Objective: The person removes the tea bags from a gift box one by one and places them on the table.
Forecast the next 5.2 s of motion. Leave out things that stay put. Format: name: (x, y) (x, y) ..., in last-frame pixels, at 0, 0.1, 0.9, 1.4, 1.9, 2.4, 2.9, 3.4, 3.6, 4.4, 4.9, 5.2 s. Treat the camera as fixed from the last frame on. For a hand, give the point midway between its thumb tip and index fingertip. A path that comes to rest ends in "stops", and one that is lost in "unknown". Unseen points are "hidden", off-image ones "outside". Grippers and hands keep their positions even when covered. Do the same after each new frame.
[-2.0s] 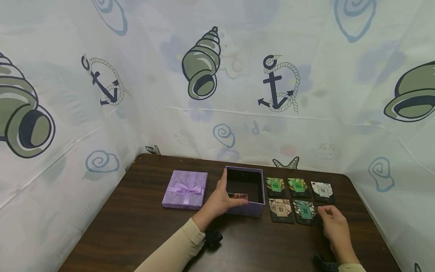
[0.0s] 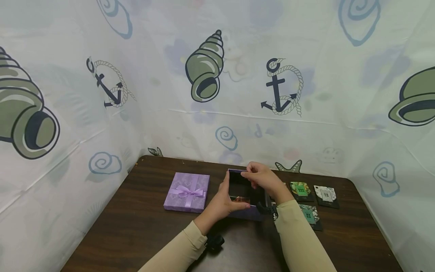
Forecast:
red-orange and black tea bag: (241, 199) (241, 199) (241, 199) (239, 198) (239, 199) (240, 199) (240, 199) (240, 194) (241, 191) (247, 187) (258, 185) (266, 189)
right hand: (240, 175) (239, 175) (228, 185) (228, 192) (228, 196) (229, 199) (228, 197) (227, 187) (229, 183) (244, 177) (256, 182) (266, 186)

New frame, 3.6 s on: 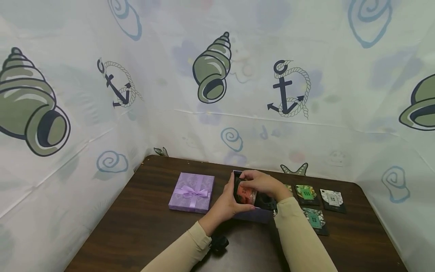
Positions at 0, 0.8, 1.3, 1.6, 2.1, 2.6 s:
red-orange and black tea bag: (246, 193) (253, 189) (264, 187) (272, 191) (298, 200) (327, 218)
right hand: (234, 184) (249, 179) (262, 184) (272, 188) (299, 200) (327, 213)

